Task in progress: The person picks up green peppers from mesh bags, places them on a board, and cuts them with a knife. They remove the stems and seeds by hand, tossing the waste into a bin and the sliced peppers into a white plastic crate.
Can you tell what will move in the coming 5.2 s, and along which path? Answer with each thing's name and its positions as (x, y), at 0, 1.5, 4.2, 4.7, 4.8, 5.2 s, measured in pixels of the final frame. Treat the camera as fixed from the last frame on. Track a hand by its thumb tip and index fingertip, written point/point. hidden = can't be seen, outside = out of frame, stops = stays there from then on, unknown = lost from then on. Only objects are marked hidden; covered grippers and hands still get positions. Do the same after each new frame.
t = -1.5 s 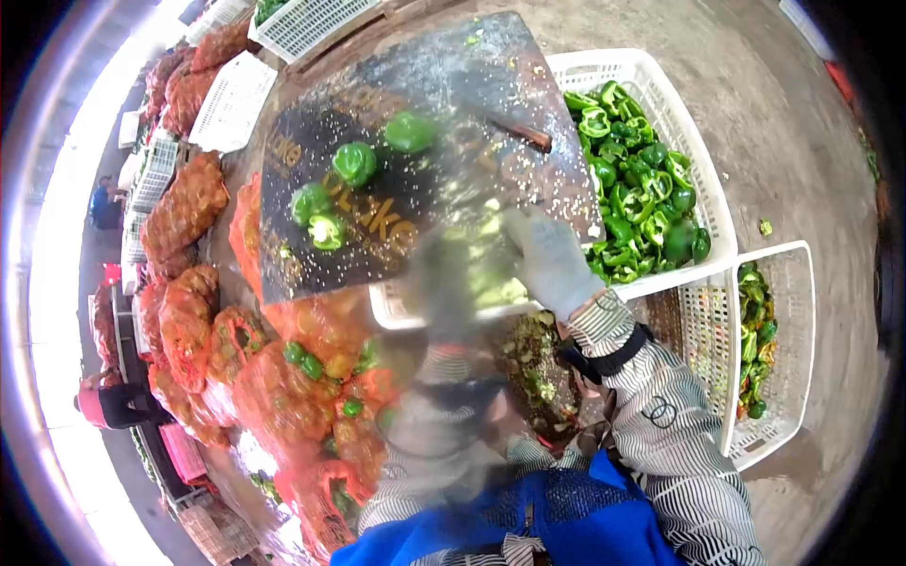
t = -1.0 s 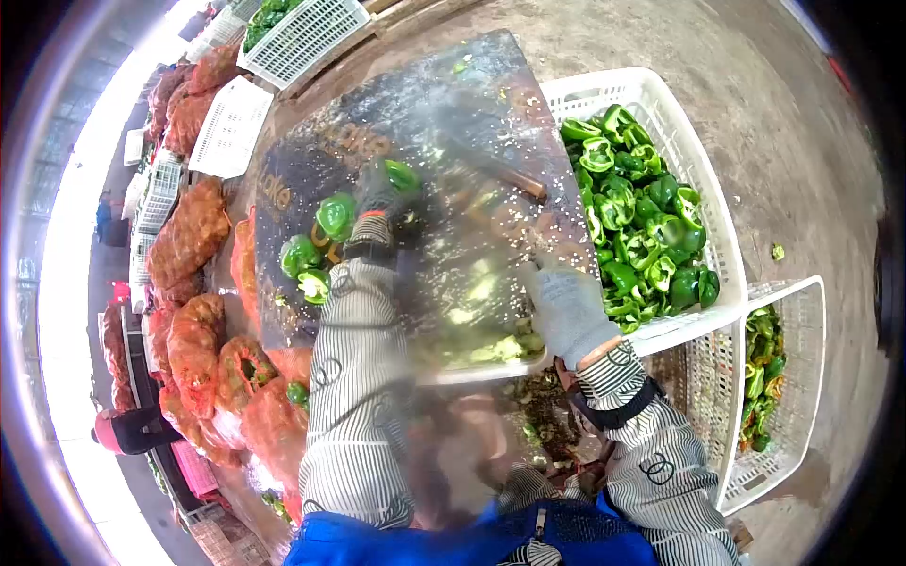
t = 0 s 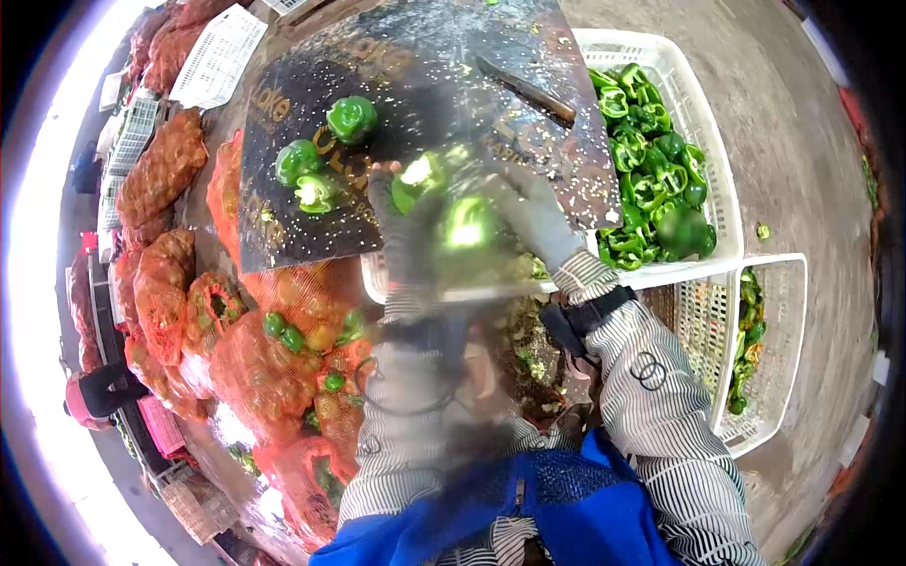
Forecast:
green bell pepper: (442, 201) (445, 244) (535, 231) hidden hidden hidden
green bell pepper with exposed pale core: (314, 194) (314, 194) (314, 194) (314, 192) (325, 185) (464, 177)
left hand: (444, 190)/(400, 157) (374, 239)/(405, 210) (530, 244)/(524, 226) (316, 191)/(293, 188) (329, 190)/(313, 189) (446, 181)/(429, 164)
right hand: (490, 174)/(486, 168) (481, 244)/(482, 217) (525, 181)/(523, 176) (667, 139)/(669, 128) (625, 148)/(629, 133) (516, 214)/(518, 176)

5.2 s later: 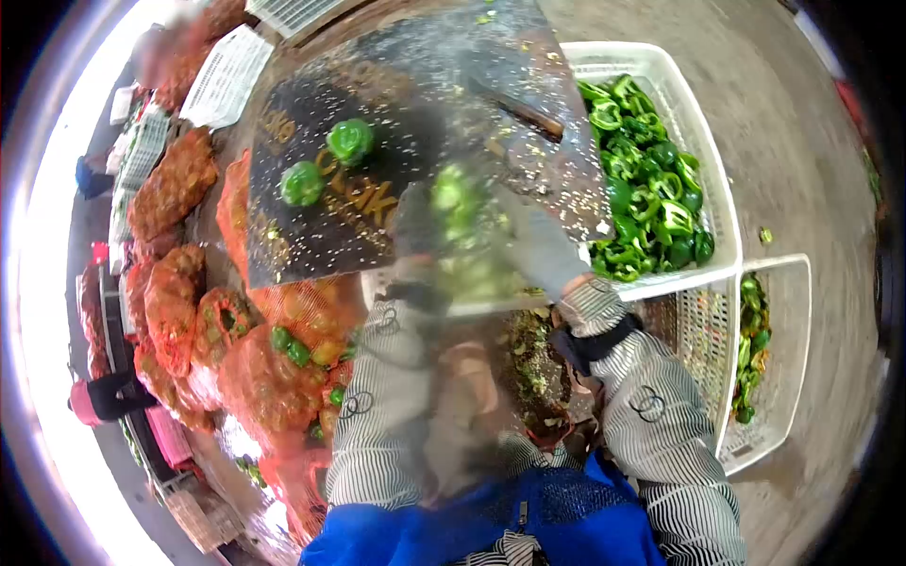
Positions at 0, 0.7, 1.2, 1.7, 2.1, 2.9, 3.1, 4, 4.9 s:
green bell pepper with exposed pale core: (454, 195) (473, 224) (432, 254) (456, 259) (463, 250) (462, 272) (484, 285) (467, 266) hidden
left hand: (439, 200)/(423, 183) (429, 226)/(408, 226) (417, 234)/(436, 231) (459, 249)/(467, 244) (469, 245)/(470, 221) (498, 267)/(480, 225) (495, 285)/(484, 239) (500, 270)/(500, 248) (359, 140)/(330, 107)
right hand: (502, 229)/(504, 192) (489, 246)/(479, 195) (473, 267)/(456, 201) (470, 282)/(464, 222) (478, 268)/(464, 205) (476, 277)/(458, 241) (478, 228)/(464, 214) (465, 224)/(469, 206) (628, 156)/(632, 121)

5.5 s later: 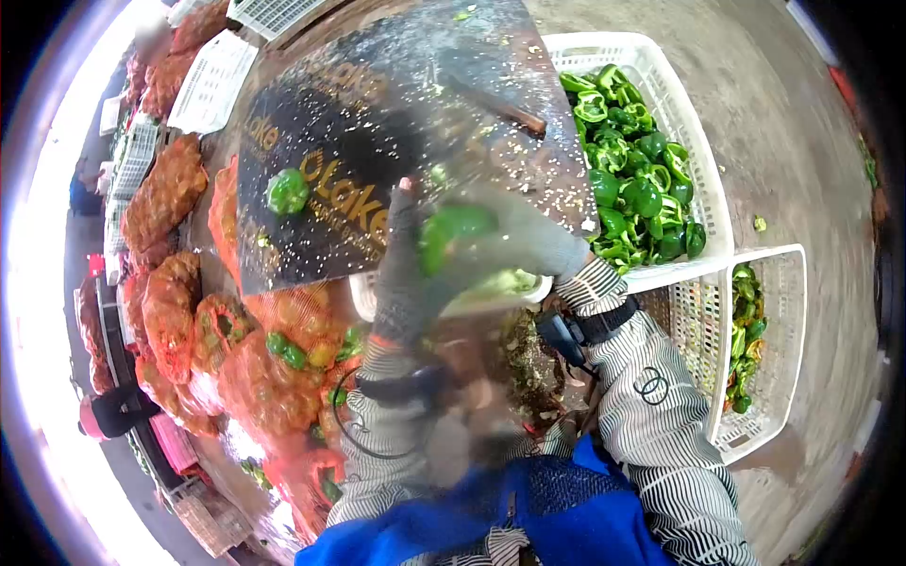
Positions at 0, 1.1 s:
green bell pepper: (454, 233) (353, 294)
left hand: (474, 258)/(415, 176) (315, 270)/(306, 233)
right hand: (454, 245)/(448, 202) (399, 270)/(401, 245)

